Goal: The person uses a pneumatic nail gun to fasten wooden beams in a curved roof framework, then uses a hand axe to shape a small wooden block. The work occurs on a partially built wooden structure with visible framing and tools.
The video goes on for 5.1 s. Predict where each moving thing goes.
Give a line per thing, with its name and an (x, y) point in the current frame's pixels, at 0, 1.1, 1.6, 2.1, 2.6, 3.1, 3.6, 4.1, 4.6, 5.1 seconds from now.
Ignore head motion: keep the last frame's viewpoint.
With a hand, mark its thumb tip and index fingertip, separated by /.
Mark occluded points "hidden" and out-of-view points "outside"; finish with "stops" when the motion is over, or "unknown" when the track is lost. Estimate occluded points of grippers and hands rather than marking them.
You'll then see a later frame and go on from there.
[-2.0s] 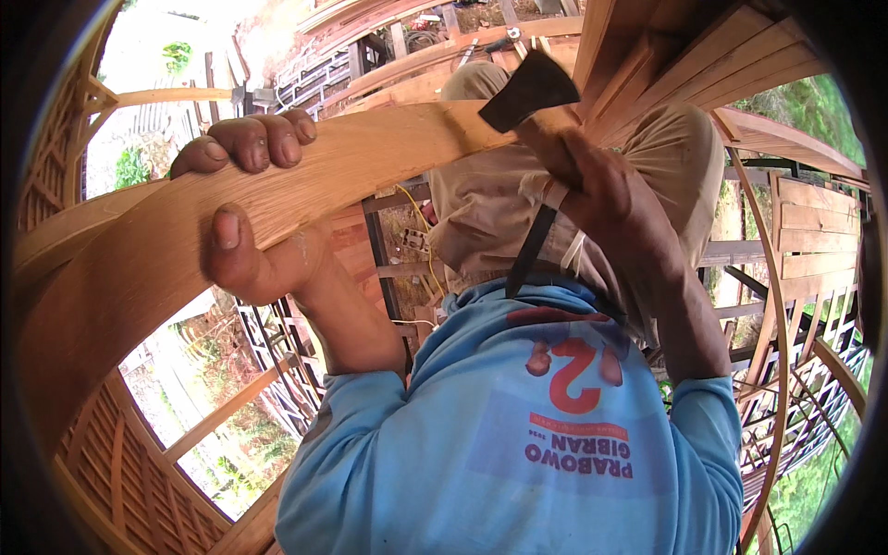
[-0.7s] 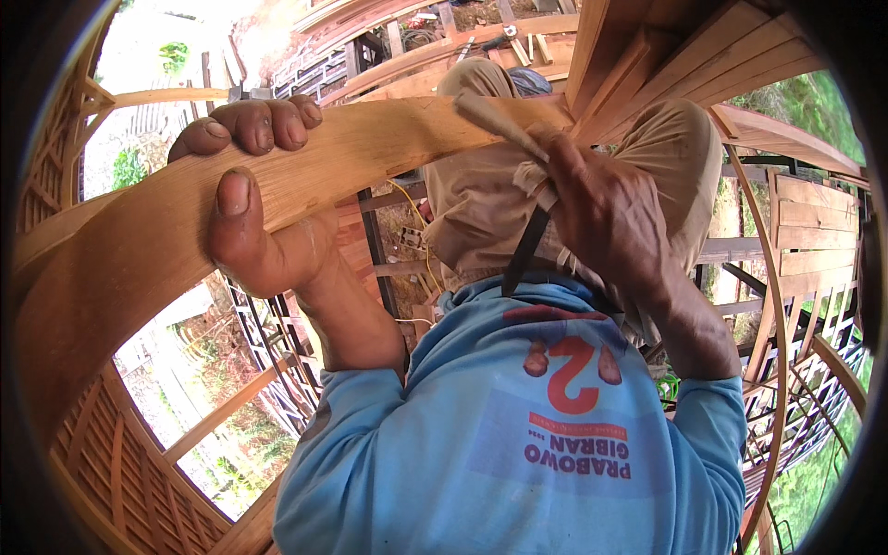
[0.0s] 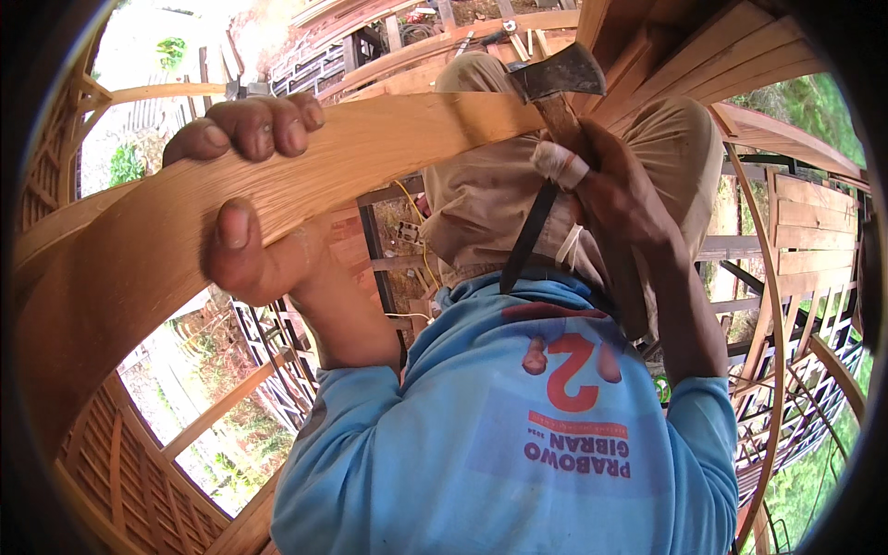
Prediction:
hand axe with wooden handle: (563, 125) (524, 138) (534, 139) (522, 125) (520, 117) (491, 139) (470, 143) (488, 138) (519, 94) (512, 117)
long light-brown wooden plank: (330, 153) (320, 145) (324, 138) (327, 152) (322, 160) (324, 166) (323, 161) (320, 156) (314, 171) (314, 172)
left hand: (226, 229)/(208, 133) (200, 185)/(197, 115) (205, 166)/(206, 99) (211, 217)/(198, 128) (217, 222)/(204, 141) (221, 228)/(208, 143) (220, 214)/(209, 134) (218, 192)/(212, 124) (222, 222)/(207, 146) (220, 221)/(205, 145)
right hand: (541, 157)/(555, 159) (538, 183)/(537, 145) (550, 178)/(554, 152) (525, 168)/(535, 129) (505, 138)/(513, 157) (483, 161)/(486, 185) (465, 188)/(473, 179) (521, 157)/(519, 127) (497, 122)/(511, 124) (509, 154)/(510, 101)

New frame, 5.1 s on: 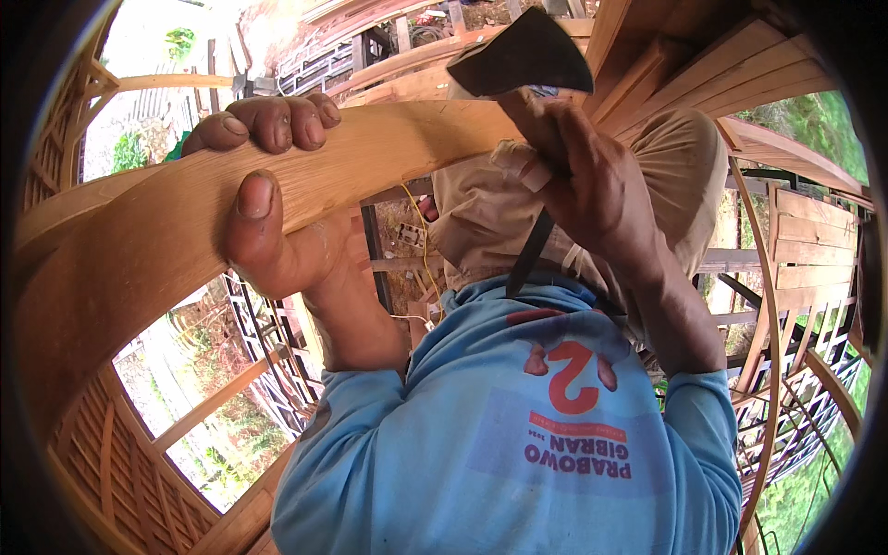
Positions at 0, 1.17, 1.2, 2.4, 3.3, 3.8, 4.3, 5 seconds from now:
hand axe with wooden handle: (533, 119) (521, 116) (525, 113) (498, 150) (530, 121) (527, 132) (554, 131) (529, 121)
long light-brown wooden plank: (340, 158) (342, 157) (345, 157) (351, 152) (355, 161) (351, 169) (361, 155) (360, 147)
left hand: (237, 202)/(228, 121) (238, 208)/(229, 120) (239, 206)/(232, 118) (251, 219)/(236, 115) (262, 212)/(246, 120) (283, 256)/(241, 147) (270, 247)/(239, 129) (258, 192)/(246, 96)
right hand: (528, 156)/(531, 104) (509, 165)/(499, 143) (510, 165)/(501, 132) (508, 181)/(487, 196) (535, 162)/(540, 122) (531, 148)/(512, 155) (548, 164)/(538, 143) (540, 163)/(540, 133)

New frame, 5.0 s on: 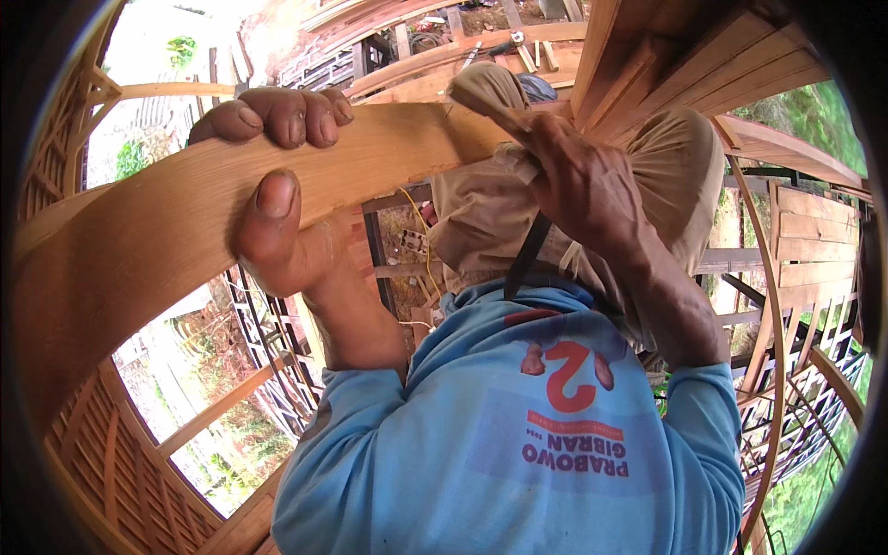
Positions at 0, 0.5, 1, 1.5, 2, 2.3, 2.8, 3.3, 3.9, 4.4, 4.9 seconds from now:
hand axe with wooden handle: (519, 125) (529, 125) (525, 142) (548, 119) (556, 129) (504, 144) (523, 130) (532, 120) (514, 173) (538, 136) (550, 130)
long light-brown wooden plank: (350, 157) (346, 168) (348, 181) (348, 168) (349, 167) (348, 156) (338, 164) (346, 182) (353, 170) (337, 159) (339, 172)
left hand: (255, 201)/(242, 111) (273, 229)/(232, 135) (277, 279)/(235, 174) (274, 261)/(241, 153) (276, 238)/(240, 139) (253, 213)/(237, 115) (243, 219)/(228, 132) (276, 284)/(236, 179) (266, 253)/(230, 152) (200, 219)/(204, 125) (215, 252)/(205, 156)
right hand: (531, 166)/(531, 137) (528, 153)/(521, 103) (529, 171)/(518, 175) (536, 164)/(532, 149) (542, 160)/(545, 128) (514, 176)/(516, 137) (524, 162)/(527, 129) (531, 147)/(522, 158) (518, 204)/(518, 169) (528, 171)/(539, 129) (530, 129)/(527, 153)

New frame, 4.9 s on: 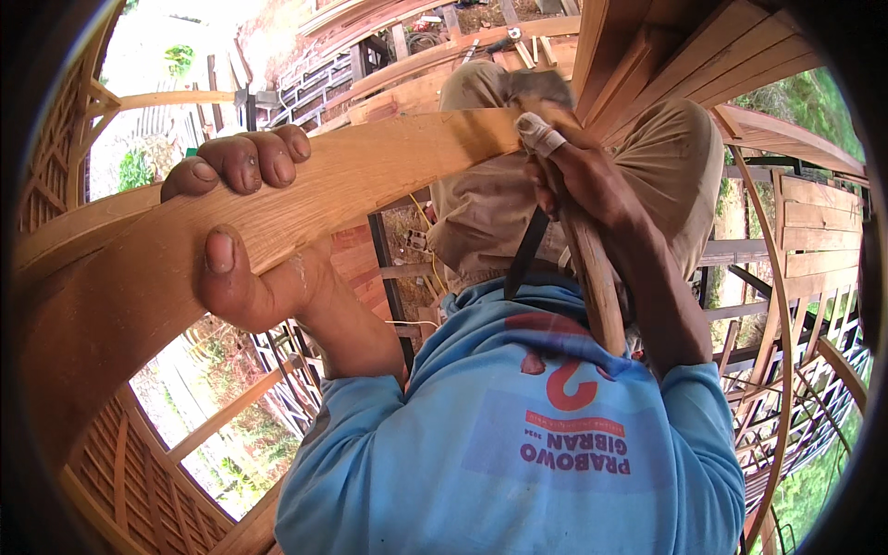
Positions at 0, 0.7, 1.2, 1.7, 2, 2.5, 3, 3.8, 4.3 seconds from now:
hand axe with wooden handle: (544, 128) (504, 133) (502, 138) (529, 124) (511, 129) (507, 129) (532, 113) (511, 131) (524, 127)
long light-brown wooden plank: (325, 183) (321, 181) (325, 182) (324, 188) (317, 188) (315, 186) (324, 193) (320, 188) (314, 200)
left hand: (209, 266)/(193, 175) (212, 251)/(195, 165) (216, 254)/(199, 166) (224, 274)/(202, 181) (219, 270)/(189, 183) (218, 269)/(196, 178) (234, 283)/(199, 195) (232, 277)/(204, 181) (240, 297)/(207, 194)
right hand: (522, 127)/(522, 151) (507, 170)/(501, 131) (515, 170)/(496, 126) (510, 142)/(522, 148) (520, 141)/(515, 174) (512, 168)/(501, 129) (511, 137)/(514, 138) (525, 171)/(524, 147) (513, 144)/(511, 162)

